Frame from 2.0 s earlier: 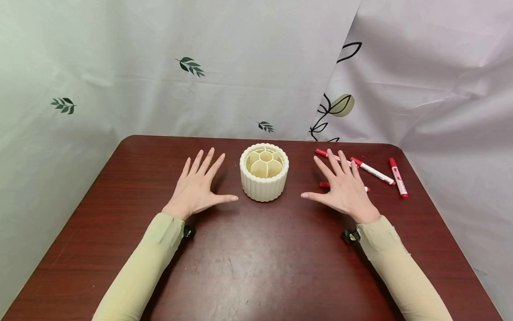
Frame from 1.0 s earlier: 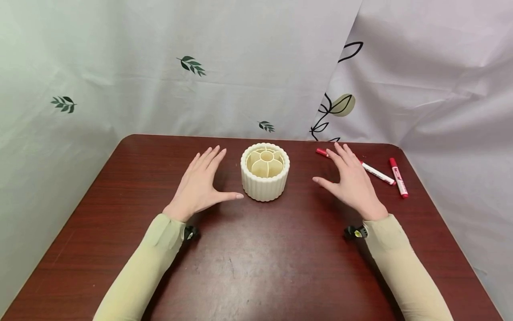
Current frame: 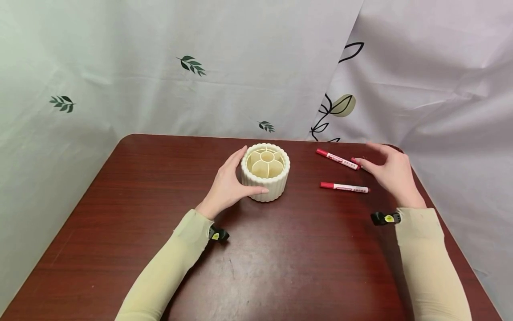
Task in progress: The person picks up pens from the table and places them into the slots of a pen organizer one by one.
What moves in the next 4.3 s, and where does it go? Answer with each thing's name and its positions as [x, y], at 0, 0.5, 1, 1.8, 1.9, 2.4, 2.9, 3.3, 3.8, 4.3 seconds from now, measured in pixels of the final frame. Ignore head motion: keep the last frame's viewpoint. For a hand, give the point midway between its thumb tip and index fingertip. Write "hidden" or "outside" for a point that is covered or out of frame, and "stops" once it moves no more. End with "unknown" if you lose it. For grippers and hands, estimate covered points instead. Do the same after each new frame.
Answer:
red and white marker: [345, 187] [345, 187] [344, 187] [344, 184] [344, 182] [343, 168] [334, 150] [325, 130] [312, 138] [296, 146]
right hand: [361, 152] [359, 176] [359, 190] [358, 189] [359, 186] [358, 169] [350, 148] [343, 126] [326, 130] [299, 137]

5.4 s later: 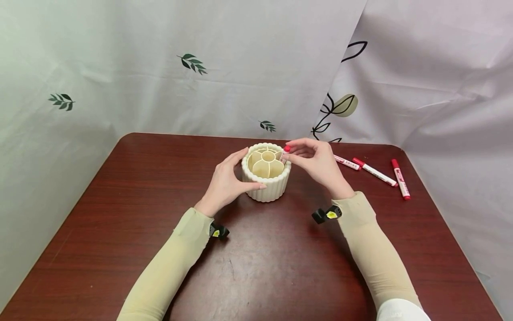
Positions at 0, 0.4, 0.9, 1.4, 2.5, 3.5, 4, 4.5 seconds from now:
red and white marker: [341, 160] [341, 160] [341, 160] [341, 160] [336, 159] [341, 160] [347, 151] [349, 137]
right hand: [282, 151] [296, 150] [330, 147] [351, 147] [347, 162] [349, 162] [356, 148] [360, 133]

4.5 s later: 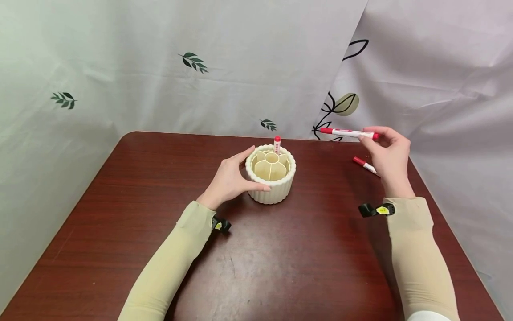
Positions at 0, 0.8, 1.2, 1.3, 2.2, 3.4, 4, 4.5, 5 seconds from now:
red and white marker: [350, 134] [334, 130] [325, 135] [322, 137] [302, 150] [292, 161] [286, 153] stops
left hand: [259, 166] [258, 166] [258, 166] [259, 166] [258, 166] [258, 166] [258, 168] [254, 170] [250, 172]
right hand: [362, 132] [347, 128] [337, 129] [335, 129] [302, 142] [285, 156] [312, 152] [346, 152] [377, 152]

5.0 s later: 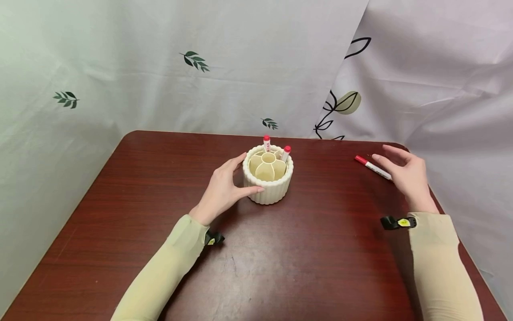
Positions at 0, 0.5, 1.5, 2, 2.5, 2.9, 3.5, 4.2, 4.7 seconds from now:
red and white marker: [376, 169] [376, 169] [376, 168] [376, 167] [377, 163] [375, 159] [365, 152] [351, 143] [339, 143]
right hand: [379, 151] [388, 157] [385, 174] [387, 174] [386, 169] [385, 165] [375, 158] [364, 151] [355, 148]

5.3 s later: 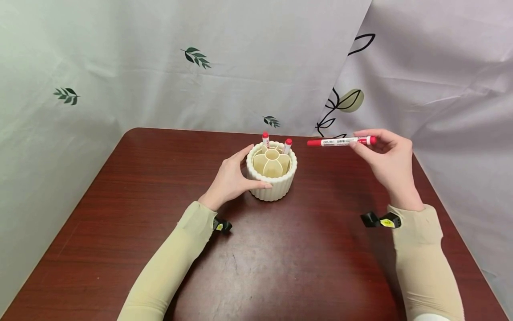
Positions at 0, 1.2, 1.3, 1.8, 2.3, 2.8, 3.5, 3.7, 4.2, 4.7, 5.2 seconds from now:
red and white marker: [341, 142] [315, 147] [311, 148] [295, 156] [291, 159] [290, 162] [290, 155] stops
right hand: [354, 139] [323, 139] [318, 141] [292, 151] [284, 160] [288, 159] [326, 155] [339, 154] [363, 154] [397, 157] [414, 169]

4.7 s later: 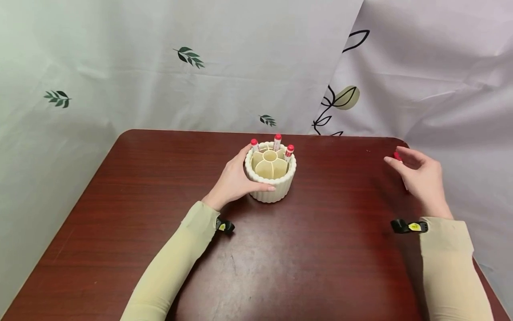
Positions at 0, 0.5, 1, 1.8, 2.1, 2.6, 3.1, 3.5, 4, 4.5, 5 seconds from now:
red and white marker: [398, 157] [398, 157] [398, 157] [398, 169] [396, 169] [392, 159] [381, 145] [368, 140] [354, 133] [343, 132] [331, 134]
left hand: [260, 164] [257, 166] [252, 169] stops
right hand: [394, 154] [411, 165] [411, 179] [410, 183] [409, 181] [408, 163] [399, 148] [388, 139] [375, 129] [363, 123] [349, 124]

